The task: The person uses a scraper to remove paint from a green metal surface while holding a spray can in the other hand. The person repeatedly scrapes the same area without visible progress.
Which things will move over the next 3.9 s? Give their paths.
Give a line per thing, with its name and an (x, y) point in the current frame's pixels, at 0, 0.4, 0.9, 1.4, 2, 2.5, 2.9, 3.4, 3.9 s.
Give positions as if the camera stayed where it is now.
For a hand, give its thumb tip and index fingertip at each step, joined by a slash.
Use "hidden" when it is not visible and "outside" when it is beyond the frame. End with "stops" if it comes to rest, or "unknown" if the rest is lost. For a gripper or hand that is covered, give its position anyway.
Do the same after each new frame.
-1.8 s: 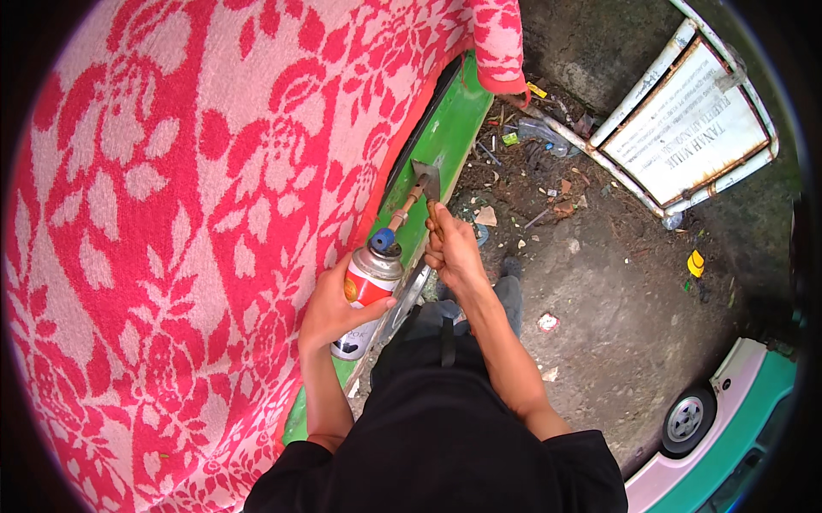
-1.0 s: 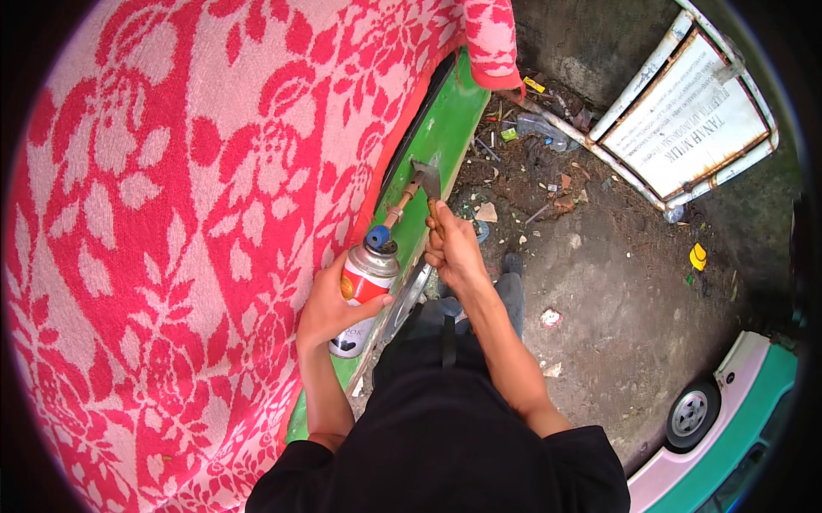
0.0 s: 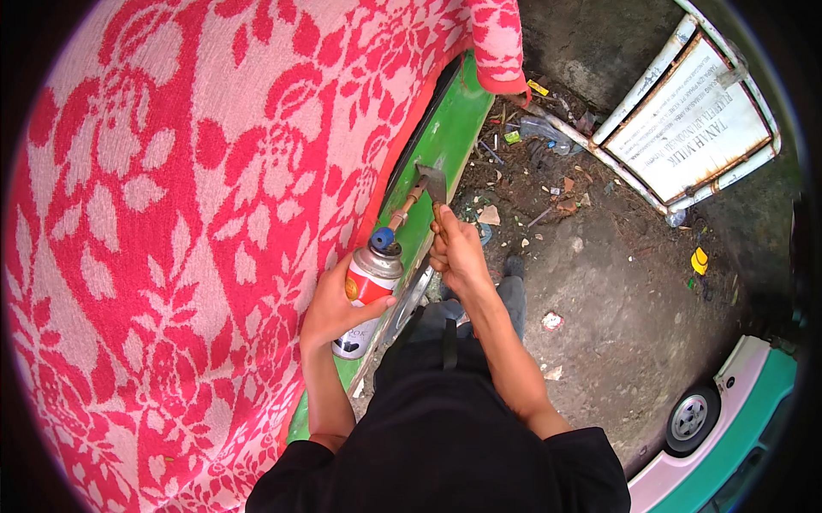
metal scraper with wooden handle: (438, 200) (436, 199) (434, 199) (434, 199) (434, 196) (437, 189) (480, 193) (490, 204) (436, 210)
left hand: (395, 304)/(378, 262) (393, 306)/(377, 262) (393, 307)/(376, 266) (391, 310)/(374, 268) (391, 304)/(377, 264) (391, 301)/(375, 262) (400, 292)/(380, 255) (407, 290)/(382, 262) (408, 302)/(387, 262)
right hand: (442, 209)/(435, 235) (445, 203)/(438, 230) (446, 199)/(439, 225) (446, 200)/(436, 225) (442, 202)/(430, 227) (442, 196)/(431, 220) (488, 197)/(472, 216) (499, 208)/(483, 228) (449, 213)/(437, 238)

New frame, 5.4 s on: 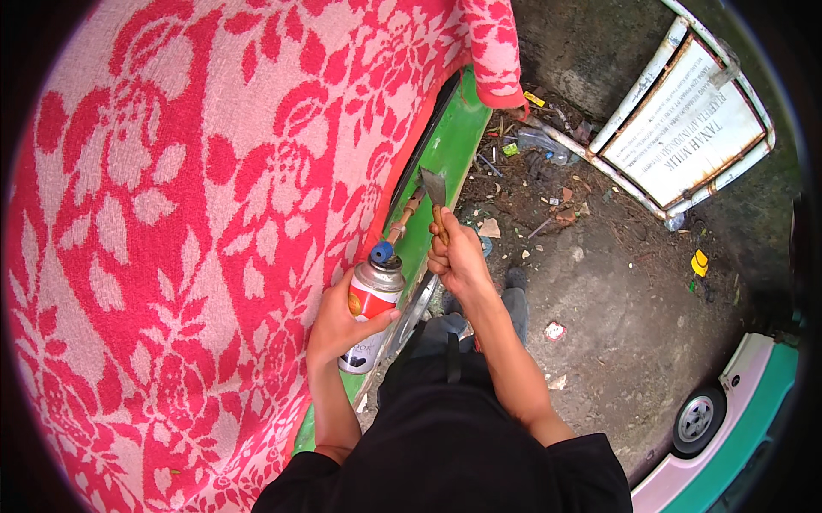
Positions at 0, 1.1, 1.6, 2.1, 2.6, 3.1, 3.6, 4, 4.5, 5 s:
red and white gas can with torch nozzle: (372, 298) (375, 297) (404, 268) (412, 275) (409, 275) (407, 269) (414, 255) (416, 243) (406, 279) (397, 275)
metal scraper with wooden handle: (437, 205) (443, 204) (481, 203) (475, 206) (471, 209) (468, 207) (471, 208) (468, 207) (464, 206) (451, 201)
left hand: (399, 316)/(380, 275) (399, 315)/(383, 275) (432, 278)/(406, 250) (438, 282)/(411, 258) (437, 281)/(409, 257) (435, 277)/(408, 252) (440, 264)/(413, 239) (445, 252)/(418, 226) (435, 286)/(410, 255) (426, 295)/(406, 252)
right hand: (446, 209)/(435, 235) (452, 208)/(442, 232) (491, 205)/(483, 228) (485, 207)/(478, 231) (479, 210)/(473, 234) stops

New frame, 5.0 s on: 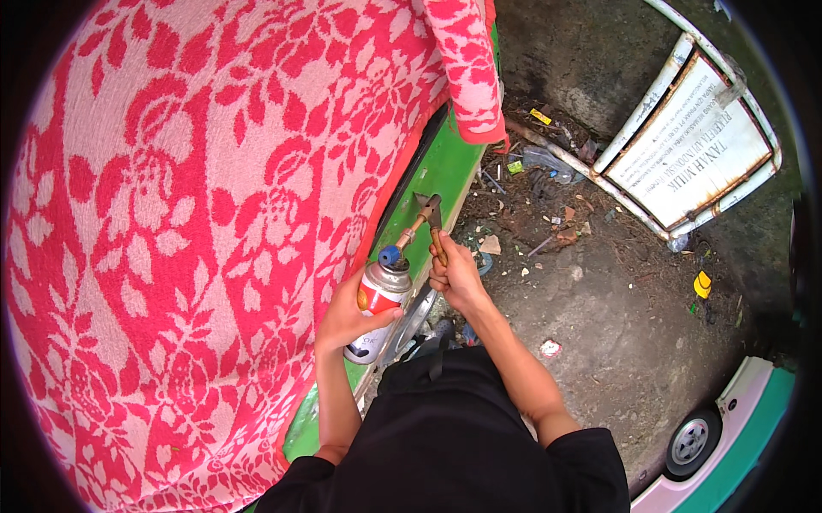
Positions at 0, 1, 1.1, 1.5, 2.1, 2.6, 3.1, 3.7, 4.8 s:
metal scraper with wooden handle: (435, 227) (425, 229) (426, 226) (423, 227) (426, 226) (425, 229) (423, 230) (426, 225) (486, 220)
left hand: (403, 315)/(390, 274) (386, 319)/(375, 275) (385, 318)/(375, 275) (383, 315)/(374, 276) (386, 314)/(376, 274) (388, 314)/(376, 275) (389, 315)/(376, 274) (389, 312)/(375, 275) (409, 298)/(389, 272)
right hand: (445, 230)/(436, 253) (435, 230)/(423, 253) (433, 232)/(424, 255) (433, 227)/(422, 249) (432, 232)/(424, 255) (433, 233)/(423, 256) (434, 231)/(423, 254) (439, 226)/(428, 248) (497, 225)/(482, 243)

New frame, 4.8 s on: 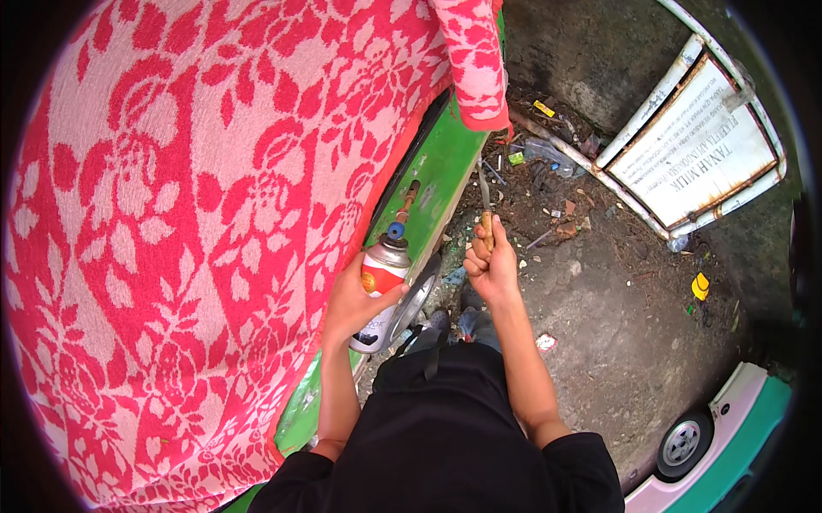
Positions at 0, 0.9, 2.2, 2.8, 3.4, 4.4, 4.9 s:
red and white gas can with torch nozzle: (381, 277) (385, 271) (367, 270) stops
metal scraper with wooden handle: (487, 210) (473, 214) (426, 212) (427, 214) (425, 207) stops
left hand: (405, 288)/(385, 261) (412, 282)/(388, 254) (390, 295)/(382, 248) stops
right hand: (498, 216)/(482, 234) (484, 218)/(472, 239) (439, 213)/(427, 236) (437, 216)/(425, 241) (436, 211)/(424, 235) stops

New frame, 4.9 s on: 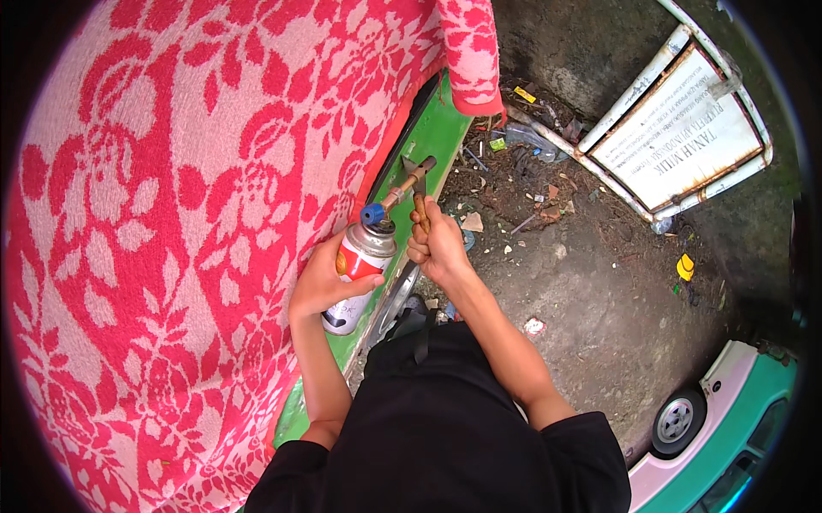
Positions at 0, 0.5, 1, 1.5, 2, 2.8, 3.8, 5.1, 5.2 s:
red and white gas can with torch nozzle: (361, 259) (361, 259) (362, 259) (363, 260) (364, 259) (367, 265) (378, 256) (347, 276) (345, 276)
metal scraper with wooden handle: (419, 194) (418, 194) (420, 194) (420, 196) (420, 198) (436, 212) (441, 212) (422, 201) (420, 200)
left hand: (383, 282)/(373, 237) (384, 281)/(374, 234) (383, 280)/(375, 233) (385, 281)/(374, 237) (386, 281)/(375, 236) (391, 283)/(366, 246) (405, 268)/(376, 243) (372, 299)/(357, 255) (369, 299)/(355, 254)
right hand: (429, 196)/(417, 221) (429, 195)/(417, 218) (427, 201)/(416, 224) (431, 195)/(419, 218) (431, 197)/(421, 221) (448, 213)/(440, 237) (451, 214)/(446, 236) (430, 206)/(423, 230) (426, 202)/(419, 226)

